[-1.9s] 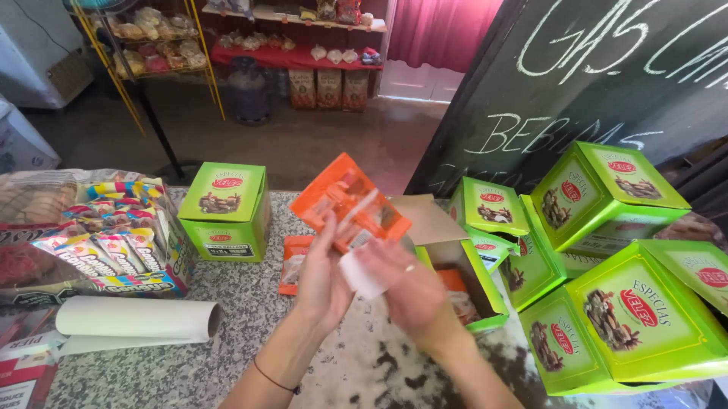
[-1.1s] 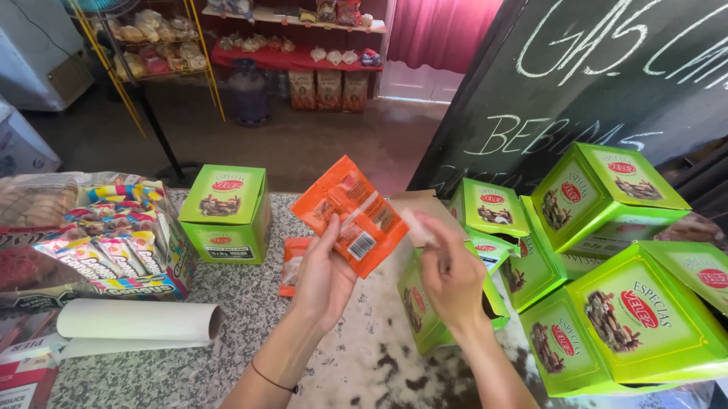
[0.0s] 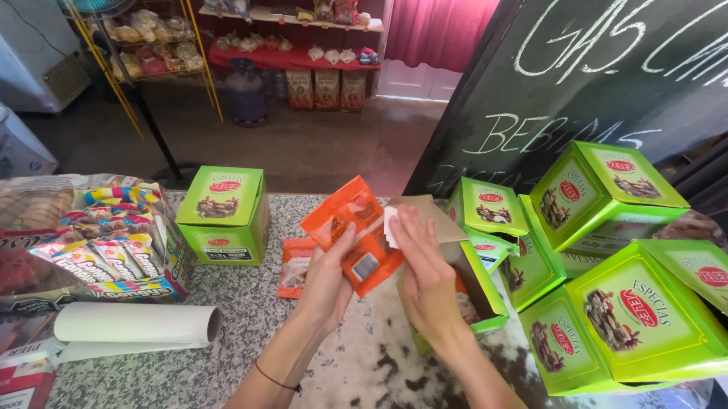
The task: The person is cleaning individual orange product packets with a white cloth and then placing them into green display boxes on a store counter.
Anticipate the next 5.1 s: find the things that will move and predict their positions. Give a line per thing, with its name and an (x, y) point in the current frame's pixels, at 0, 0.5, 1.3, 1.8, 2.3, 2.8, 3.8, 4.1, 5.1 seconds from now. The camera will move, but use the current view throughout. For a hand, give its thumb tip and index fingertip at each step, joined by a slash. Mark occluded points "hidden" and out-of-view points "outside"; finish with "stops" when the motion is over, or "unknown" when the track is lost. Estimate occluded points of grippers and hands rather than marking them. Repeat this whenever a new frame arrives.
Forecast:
orange spice packet: (355, 234) (376, 235) (395, 254) (374, 244) (387, 224) (378, 247) (331, 220) (328, 217) (348, 226)
white cloth: (392, 226) (365, 243) (383, 228) (391, 230) (407, 242) (422, 253) (335, 270) (357, 257) (345, 260)
left hand: (355, 224)/(359, 206) (319, 216)/(387, 223) (343, 227)/(399, 221) (333, 226)/(387, 212) (371, 231)/(367, 200) (367, 252)/(369, 243) (316, 211)/(366, 214) (313, 214)/(361, 218) (326, 216)/(367, 221)
right hand: (415, 254)/(394, 221) (370, 277)/(347, 251) (365, 268)/(372, 221) (353, 280)/(392, 219) (384, 258)/(384, 229) (383, 265)/(395, 251) (363, 291)/(331, 281) (365, 278)/(338, 267) (363, 290)/(337, 269)

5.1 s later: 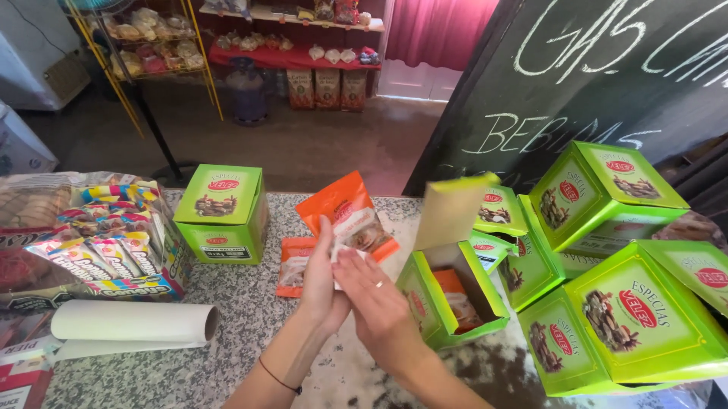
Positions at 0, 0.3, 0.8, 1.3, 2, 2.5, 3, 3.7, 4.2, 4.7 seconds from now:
orange spice packet: (347, 225) (343, 225) (359, 232) (366, 241) (366, 270) (366, 259) (373, 250) (547, 211) (504, 268) (453, 286)
white cloth: (344, 259) (376, 240) (354, 249) (376, 233) (382, 225) (406, 245) (433, 268) (605, 240) hidden hidden
left hand: (325, 215)/(366, 220) (318, 217)/(366, 215) (306, 217)/(379, 232) (317, 219)/(374, 214) (363, 224)/(403, 215) (361, 225)/(365, 237) (335, 229)/(367, 225) (422, 285)/(433, 267) (407, 266)/(405, 240) (412, 273)/(407, 240)
right hand: (362, 289)/(336, 268) (379, 270)/(355, 239) (365, 281)/(344, 254) (361, 269)/(368, 226) (369, 261)/(374, 218) (403, 255)/(404, 208) (394, 264)/(387, 250) (559, 228)/(623, 185) (513, 262)/(515, 249) (466, 281)/(451, 284)

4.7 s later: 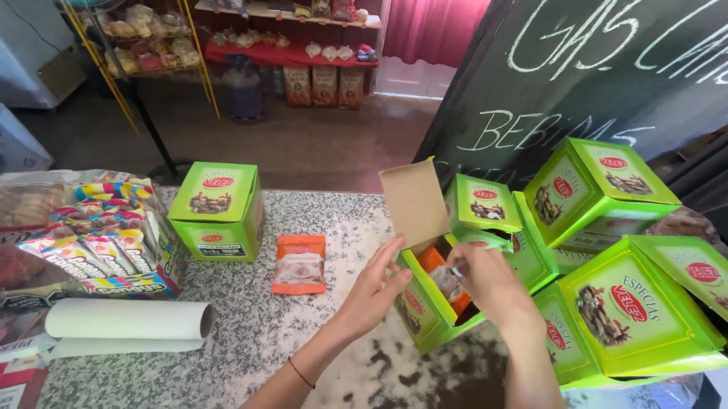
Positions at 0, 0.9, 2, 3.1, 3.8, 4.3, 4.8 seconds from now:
orange spice packet: (299, 265) (299, 265) (351, 242) (321, 221) (349, 229) (375, 236) (375, 242)
white cloth: hidden hidden (381, 241) (373, 234) (369, 230) (347, 243) (386, 219)
green Especias display box: (441, 294) (447, 283) (450, 277) stops
left hand: (409, 270)/(404, 236) (356, 261)/(325, 226) (348, 224)/(358, 228) (298, 208)/(326, 199) (326, 218)/(362, 206) (314, 225)/(376, 222) (329, 232)/(388, 216)
right hand: (463, 277)/(448, 280) (426, 295)/(425, 268) (400, 257)/(389, 231) (399, 265)/(376, 229) (389, 264)/(367, 225) (345, 278)/(340, 241) (348, 269)/(389, 209)

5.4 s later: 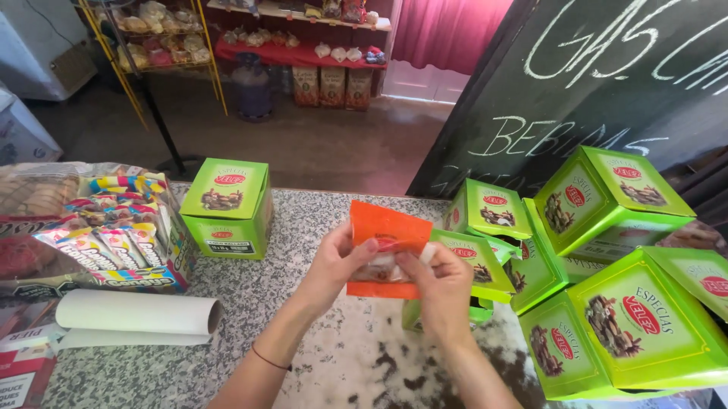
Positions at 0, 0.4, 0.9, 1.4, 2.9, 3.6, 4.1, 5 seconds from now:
orange spice packet: (387, 250) (377, 250) (346, 214) (342, 219) (381, 256) (343, 234) (429, 310) (450, 272)
white cloth: (428, 253) (423, 242) (344, 267) (368, 239) (400, 222) (332, 311) (283, 365) (283, 365)
left hand: (379, 242)/(386, 232) (369, 231)/(377, 240) (321, 204)/(370, 217) (327, 206)/(365, 202) (381, 237)/(398, 237) (325, 202)/(339, 210) (415, 282)/(419, 300) (382, 390)/(364, 383)
right hand: (398, 255)/(401, 261) (414, 249)/(412, 230) (355, 286)/(339, 267) (405, 272)/(373, 232) (422, 281)/(403, 216) (356, 312)/(357, 285) (436, 311)/(434, 286) (451, 253)/(438, 264)

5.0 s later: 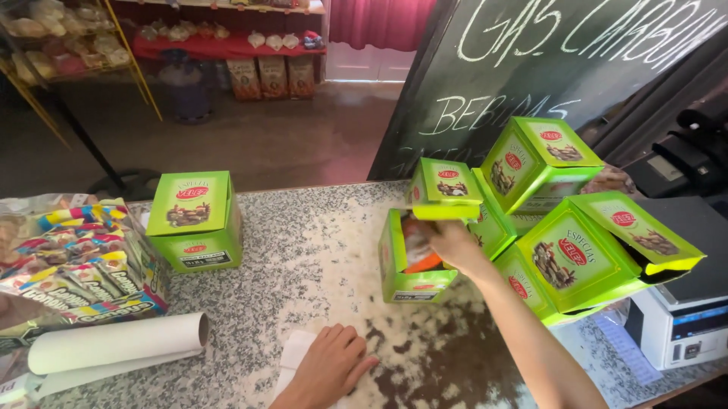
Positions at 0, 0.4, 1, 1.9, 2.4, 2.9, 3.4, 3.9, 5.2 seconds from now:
green Especias display box: (417, 258) (420, 257) (405, 256) (414, 256) (413, 257) (354, 247) (266, 211) stops
green Especias display box: (445, 189) (445, 189) (445, 189) (445, 189) (445, 189) (445, 189) (445, 189) (445, 189) (408, 259)
right hand: (418, 227)/(408, 239) (421, 255)/(414, 240) (445, 281)/(451, 242) (445, 274)/(437, 260) (428, 294)/(421, 258) (368, 284)/(370, 239) (274, 239)/(267, 197) (355, 236)/(364, 199) (435, 300)/(405, 269)

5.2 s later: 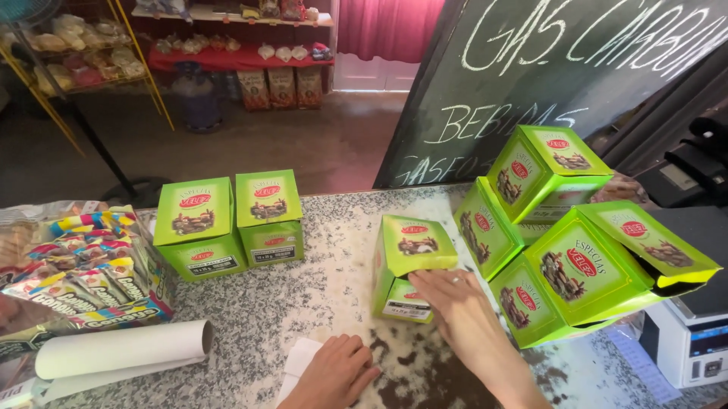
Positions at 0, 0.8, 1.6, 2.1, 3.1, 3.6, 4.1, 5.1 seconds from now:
green Especias display box: (413, 268) (413, 271) (422, 269) (419, 273) (422, 276) (439, 266) (455, 265) (455, 265)
orange spice packet: hidden hidden hidden hidden hidden hidden (442, 236) (371, 248)
left hand: (381, 372)/(366, 368) (411, 313)/(376, 268) (401, 311)/(384, 274) (398, 303)/(370, 273) (368, 277)/(370, 266) (405, 281)/(396, 261) (412, 267)/(394, 239) (345, 234)/(382, 241)
right hand: (440, 310)/(410, 279) (425, 309)/(405, 258) (460, 199)/(446, 198) (417, 234)/(409, 216) (416, 238)/(403, 224) (450, 267)/(431, 275) (448, 229)/(435, 239) (395, 266)/(376, 264)

